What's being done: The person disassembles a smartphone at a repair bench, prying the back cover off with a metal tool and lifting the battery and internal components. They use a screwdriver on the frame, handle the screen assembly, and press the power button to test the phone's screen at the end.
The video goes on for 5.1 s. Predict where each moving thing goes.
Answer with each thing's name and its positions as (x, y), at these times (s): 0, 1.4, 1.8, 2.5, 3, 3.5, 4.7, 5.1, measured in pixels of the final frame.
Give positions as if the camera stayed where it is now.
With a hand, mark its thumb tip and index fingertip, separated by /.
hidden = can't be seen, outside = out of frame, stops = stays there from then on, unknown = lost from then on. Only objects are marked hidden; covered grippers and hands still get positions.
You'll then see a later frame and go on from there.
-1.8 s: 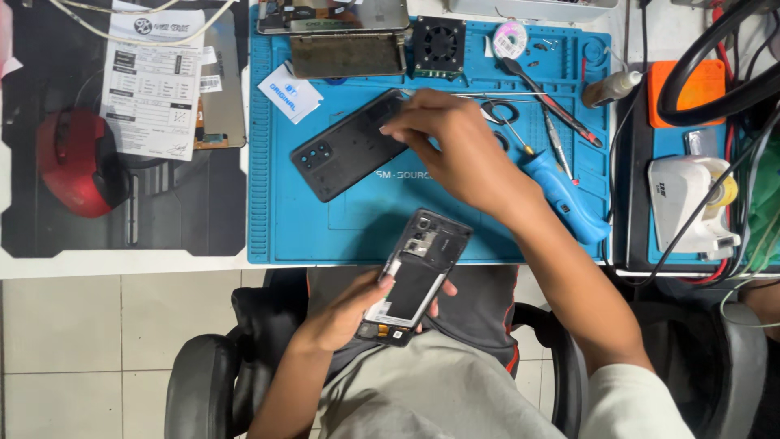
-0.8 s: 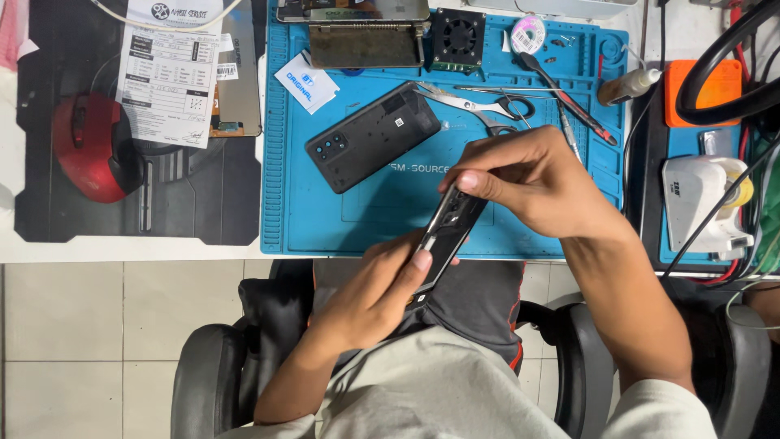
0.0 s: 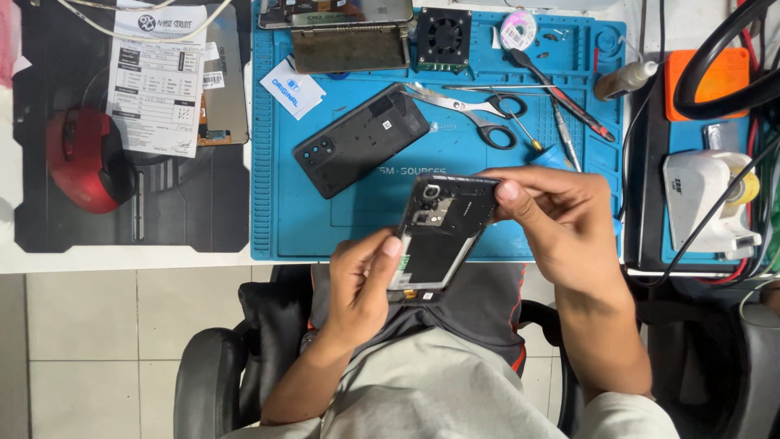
black smartphone without back cover: (441, 238) (438, 235) (447, 233) (422, 232) (422, 228) (427, 232) (431, 217) (432, 222)
left hand: (396, 241)/(409, 248) (392, 224)/(403, 207) (411, 242)/(415, 202) (430, 245)/(404, 192) (452, 246)/(423, 189) (458, 247)/(429, 186) (416, 252)/(425, 133) (442, 257)/(424, 142)
right hand: (504, 187)/(484, 176) (480, 223)/(476, 199) (487, 219)/(481, 192) (467, 250)/(472, 228) (460, 258)/(481, 249) (469, 254)/(487, 247) (435, 261)/(458, 247) (442, 256)/(461, 241)

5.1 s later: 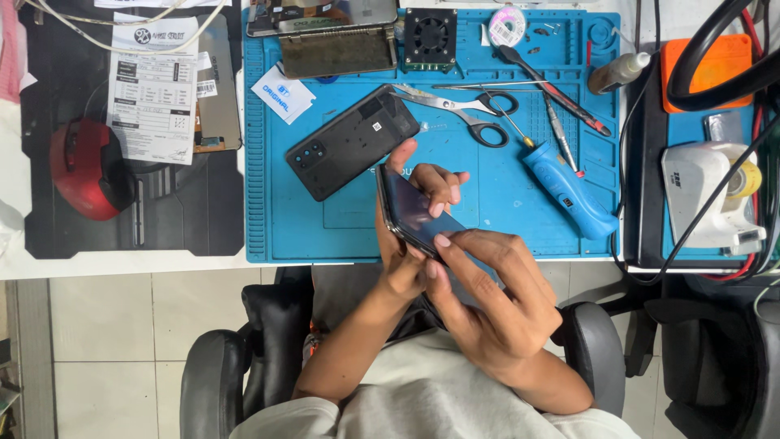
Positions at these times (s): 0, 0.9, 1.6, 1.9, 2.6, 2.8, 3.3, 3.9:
black smartphone without back cover: (420, 222) (410, 227) (416, 219) (414, 219) (445, 206) (441, 215) (436, 218) (444, 214)
left hand: (429, 257)/(414, 142) (447, 259)/(402, 163) (435, 253)/(413, 143) (436, 251)/(409, 142) (399, 212)/(406, 115) (403, 233)/(410, 128) (406, 226)/(416, 138) (427, 241)/(421, 131)
right hand: (431, 256)/(447, 240) (438, 254)/(454, 238) (451, 259)/(448, 233) (448, 257)/(445, 233) (429, 267)/(497, 198) (424, 276)/(504, 205) (423, 274)/(505, 202) (428, 272)/(515, 200)

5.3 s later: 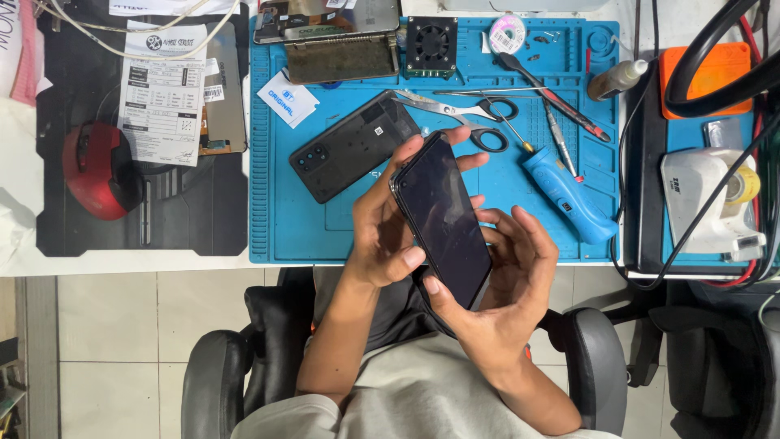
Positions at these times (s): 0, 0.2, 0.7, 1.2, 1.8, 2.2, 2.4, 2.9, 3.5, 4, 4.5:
black smartphone without back cover: (442, 221) (443, 220) (444, 220) (434, 221) (433, 227) (434, 226) (437, 224) (442, 224) (443, 239) stops
left hand: (423, 246)/(423, 138) (425, 247)/(422, 138) (427, 252)/(420, 136) (360, 206)/(416, 146) (356, 205)/(422, 165) (360, 202)/(426, 158) (366, 202)/(430, 154) (374, 208)/(436, 152) (402, 270)/(408, 171) (402, 279)/(412, 186) (403, 276)/(415, 179)
right hand: (426, 278)/(519, 208) (426, 279)/(519, 208) (427, 279)/(519, 208) (406, 276)/(536, 209) (403, 272)/(546, 228) (404, 269)/(551, 222) (409, 272)/(551, 221) (412, 274)/(559, 218) (409, 295)/(581, 234) (404, 304)/(574, 236) (404, 303)/(575, 236)

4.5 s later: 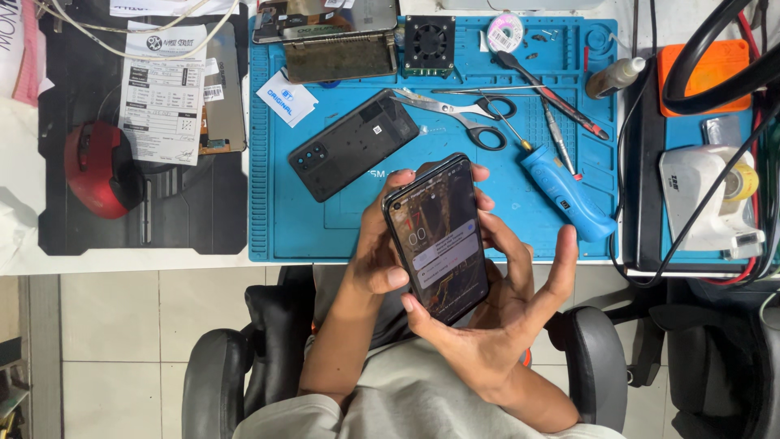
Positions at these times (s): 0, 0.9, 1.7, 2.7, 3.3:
black smartphone without back cover: (438, 240) (439, 238) (438, 238) (442, 235) (460, 213)
left hand: (401, 274)/(413, 177) (401, 271)/(415, 170) (396, 259)/(418, 171) (393, 257)/(426, 165) (443, 255)/(436, 198)
right hand: (403, 301)/(572, 233) (405, 299)/(565, 229) (404, 297)/(562, 226) (409, 294)/(559, 223) (434, 275)/(559, 189)

